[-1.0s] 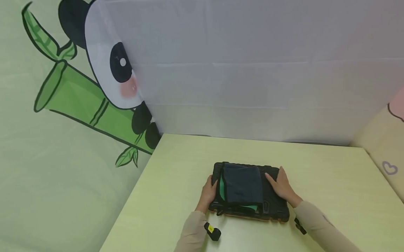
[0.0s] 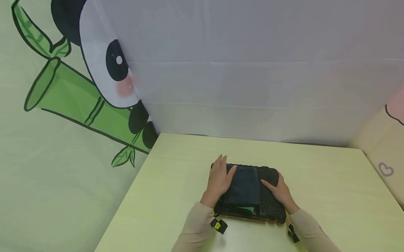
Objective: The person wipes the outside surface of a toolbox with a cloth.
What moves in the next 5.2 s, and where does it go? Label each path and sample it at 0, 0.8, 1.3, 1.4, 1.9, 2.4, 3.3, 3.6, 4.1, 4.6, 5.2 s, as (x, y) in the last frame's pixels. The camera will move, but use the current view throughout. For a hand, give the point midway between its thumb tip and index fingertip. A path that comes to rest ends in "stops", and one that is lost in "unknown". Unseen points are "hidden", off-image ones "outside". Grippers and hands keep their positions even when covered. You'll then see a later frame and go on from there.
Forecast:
folded dark blue and green cloth: (239, 188) (238, 188) (223, 176) (221, 175) (220, 171) (218, 175) (214, 201) (214, 202) (217, 189) (219, 175) (219, 171)
left hand: (224, 161) (244, 181) (228, 170) (225, 167) (213, 163) (212, 167) (207, 188) (206, 186) (209, 176) (211, 164) (209, 167)

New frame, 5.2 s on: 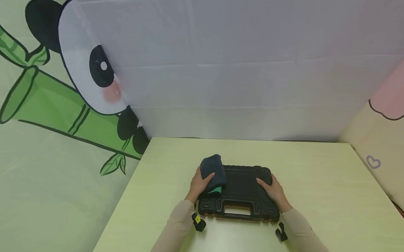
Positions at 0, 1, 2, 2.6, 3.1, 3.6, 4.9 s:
folded dark blue and green cloth: (212, 174) (209, 203) (211, 173) (209, 173) (208, 191) (211, 181) hidden
left hand: (201, 169) (197, 194) (198, 165) (195, 165) (194, 181) (196, 173) unknown
right hand: (258, 175) (259, 173) (257, 177) (255, 172) (257, 168) (246, 166) unknown

